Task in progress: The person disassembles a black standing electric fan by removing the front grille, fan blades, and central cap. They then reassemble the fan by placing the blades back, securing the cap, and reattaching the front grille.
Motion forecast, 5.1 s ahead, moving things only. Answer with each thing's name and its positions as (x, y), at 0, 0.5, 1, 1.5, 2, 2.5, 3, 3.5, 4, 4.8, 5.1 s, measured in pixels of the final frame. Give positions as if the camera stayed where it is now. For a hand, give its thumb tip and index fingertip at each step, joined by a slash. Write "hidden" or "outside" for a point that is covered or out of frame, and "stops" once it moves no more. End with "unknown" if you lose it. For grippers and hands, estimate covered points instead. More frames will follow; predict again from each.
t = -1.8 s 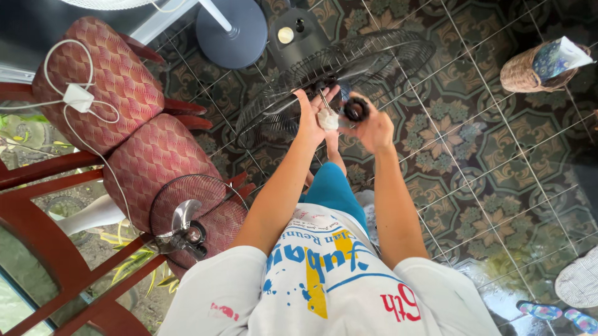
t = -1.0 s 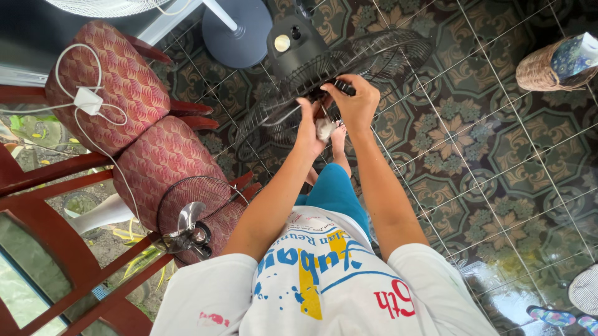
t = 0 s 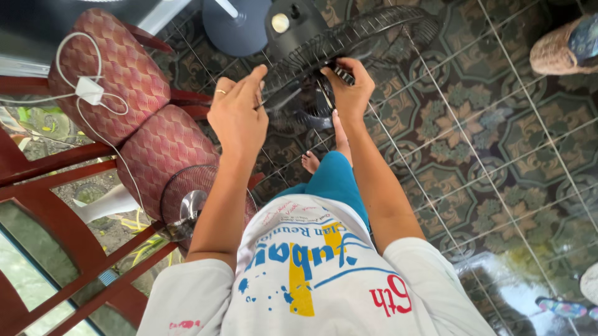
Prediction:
black ribbed locking nut: (343, 75) (343, 69) (336, 73) (340, 70) (342, 72) (346, 70) (337, 65) (328, 96) (313, 75) stops
black wire rear fan grille: (329, 65) (332, 66) (325, 74) (326, 71) (328, 66) (328, 65) (299, 64) (300, 65) (295, 64) stops
left hand: (257, 90)/(265, 65) (263, 85)/(268, 69) (262, 83)/(272, 56) (259, 89)/(268, 62) (256, 82)/(263, 60) (244, 69)/(252, 44) (231, 70)/(231, 41) (235, 74)/(234, 38) (239, 78)/(235, 43) stops
right hand: (325, 68)/(338, 61) (325, 66)/(340, 56) (321, 71)/(335, 63) (323, 68)/(338, 60) (324, 66)/(337, 56) (323, 70)/(341, 52) (337, 72)/(346, 46) (306, 101)/(328, 78) (298, 84)/(322, 68) (300, 82)/(319, 70) (300, 80)/(320, 73)

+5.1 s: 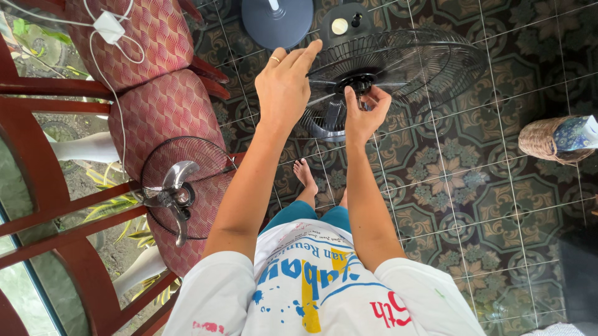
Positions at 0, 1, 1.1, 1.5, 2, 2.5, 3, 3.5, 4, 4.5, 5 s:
black wire rear fan grille: (364, 79) (360, 80) (359, 81) (359, 83) (356, 84) (355, 85) (355, 86) (353, 86) stops
right hand: (348, 90)/(368, 89) (357, 88)/(360, 92) (368, 87)/(351, 101) (374, 85)/(369, 94) (374, 86)/(350, 103) (358, 87)/(354, 99) (357, 86)/(355, 99) (377, 89)/(354, 103) (371, 83)/(365, 103) (377, 84)/(365, 103) (371, 90)/(352, 107)

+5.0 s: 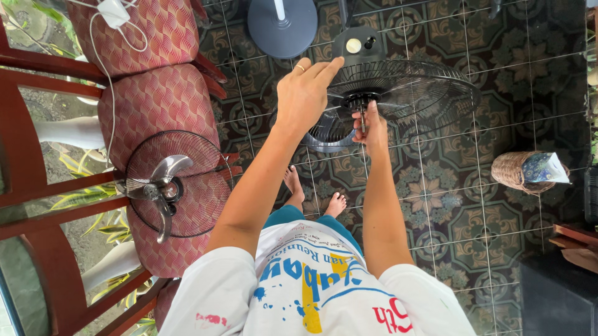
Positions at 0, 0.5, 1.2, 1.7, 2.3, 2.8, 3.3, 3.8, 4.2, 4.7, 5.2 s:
black ribbed locking nut: (362, 102) (365, 101) (364, 104) (365, 111) (369, 113) (361, 109) (363, 102) (363, 95) stops
left hand: (321, 78)/(339, 56) (321, 79)/(339, 57) (323, 86)/(341, 65) (329, 97)/(347, 73) (349, 157)/(349, 149) (351, 109)/(352, 114) (346, 104)/(355, 111) (355, 98)/(355, 106) (342, 102)/(351, 108) (356, 97)/(350, 109) (344, 102)/(355, 111)
right hand: (376, 103)/(355, 117) (360, 99)/(367, 116) (383, 101)/(349, 114) (368, 106)/(359, 123) (373, 113)/(380, 129) (369, 105)/(367, 119) (381, 97)/(370, 109) (376, 94)/(361, 109) (379, 93)/(355, 107) (376, 92)/(352, 107) (375, 94)/(370, 109)

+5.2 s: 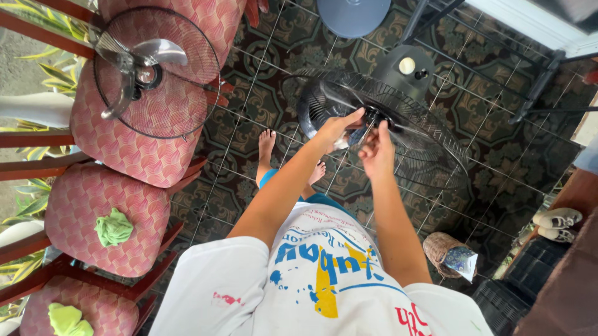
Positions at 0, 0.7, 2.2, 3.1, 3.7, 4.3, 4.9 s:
left hand: (359, 112)/(361, 126) (375, 119)/(361, 123) (361, 122)/(362, 130) (382, 125)/(359, 119) (364, 114)/(365, 128) (368, 115)/(361, 122) (377, 117)/(357, 119)
right hand: (388, 124)/(374, 133) (388, 131)/(364, 124) (391, 129)/(369, 134) (384, 129)/(362, 115) (381, 118)/(364, 128) (381, 118)/(373, 142) (387, 124)/(358, 116)

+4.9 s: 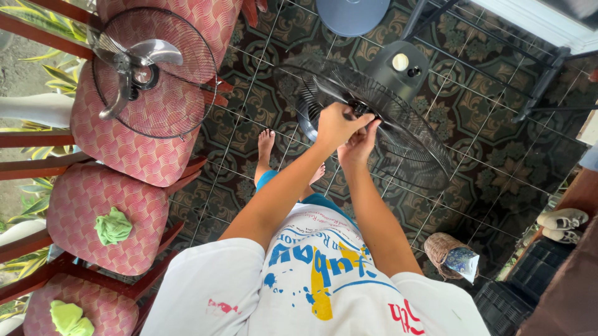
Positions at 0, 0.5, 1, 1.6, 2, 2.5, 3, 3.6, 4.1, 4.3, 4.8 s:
black ribbed locking nut: (362, 113) (366, 118) (358, 124) (364, 124) (371, 117) (371, 120) (373, 119) (371, 117) (376, 120) (378, 121) (374, 116)
small white blade cap: (326, 141) (313, 143) (329, 138) (335, 132) (353, 131) (342, 141) (348, 138) (351, 139) (354, 140) (354, 139) hidden
left hand: (370, 118)/(351, 120) (336, 116)/(331, 115) (353, 118)/(357, 130) (357, 118)/(354, 123) (375, 122)/(356, 126) (359, 112)/(361, 121) (367, 112)/(366, 122) (380, 121)/(360, 106) (372, 116)/(371, 124) (374, 117)/(372, 123) (390, 123)/(365, 117)
right hand: (382, 125)/(353, 116) (373, 124)/(356, 122) (364, 123)/(361, 132) (370, 124)/(363, 134) (380, 126)/(370, 126) (383, 128)/(369, 130) (382, 123)/(371, 132) (387, 127)/(363, 120) (386, 125)/(369, 130) (386, 123)/(373, 135) (389, 130)/(368, 120)

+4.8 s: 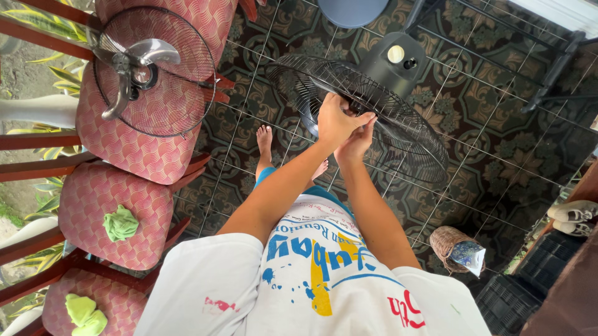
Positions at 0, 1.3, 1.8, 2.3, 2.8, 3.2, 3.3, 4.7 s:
black ribbed locking nut: (358, 109) (367, 110) (367, 110) (369, 111) (372, 112) (364, 110) (364, 111) hidden
small white blade cap: hidden (274, 125) (314, 134) (336, 129) (337, 125) hidden hidden (172, 175)
translucent three-blade fan propeller: (121, 63) (121, 63) (121, 63) (121, 63) (121, 63) (121, 63) (121, 63) (90, 81)
left hand: (373, 117)/(348, 111) (286, 101)/(281, 89) (321, 107)/(317, 109) (363, 105)/(361, 122) (364, 106)/(360, 114) (372, 117)/(348, 123) (373, 118)/(345, 122) (156, 157)/(163, 156)
right hand: (376, 123)/(354, 113) (381, 117)/(353, 111) (381, 115)/(360, 119) (374, 113)/(362, 123) (374, 112)/(367, 125) (381, 120)/(361, 121) (381, 120)/(360, 119) (144, 92)/(150, 68)

